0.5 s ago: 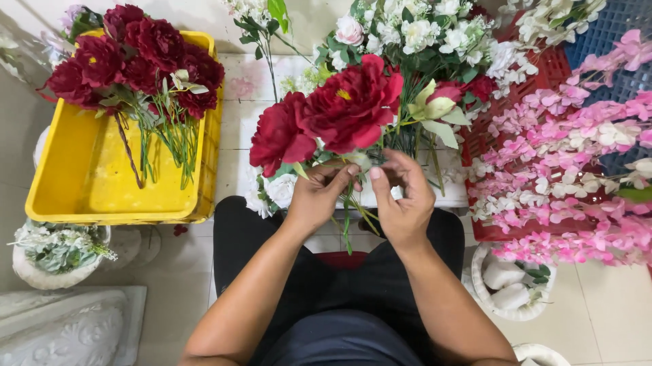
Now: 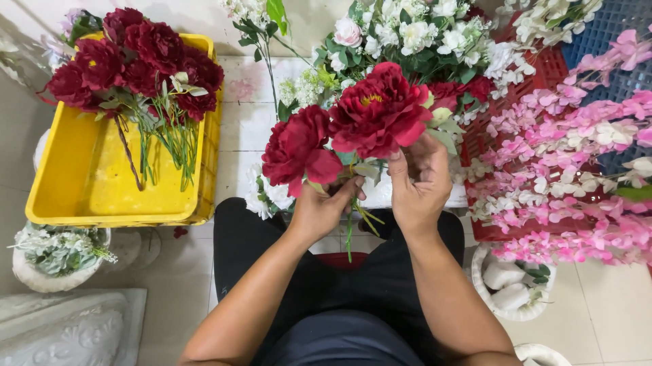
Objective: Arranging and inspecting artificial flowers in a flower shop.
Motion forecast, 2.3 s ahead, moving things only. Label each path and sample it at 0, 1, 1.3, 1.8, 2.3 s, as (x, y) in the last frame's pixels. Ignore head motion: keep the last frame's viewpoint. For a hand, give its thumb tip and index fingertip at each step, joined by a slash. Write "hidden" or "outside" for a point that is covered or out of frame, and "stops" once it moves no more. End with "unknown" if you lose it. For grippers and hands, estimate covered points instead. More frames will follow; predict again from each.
bunch of red artificial peonies: (357, 132) (357, 144) (340, 131) (333, 138) (343, 132)
right hand: (396, 145)/(407, 132) (393, 163)/(391, 163) (392, 162)/(387, 156) (394, 155)/(381, 152) (367, 170)/(371, 150)

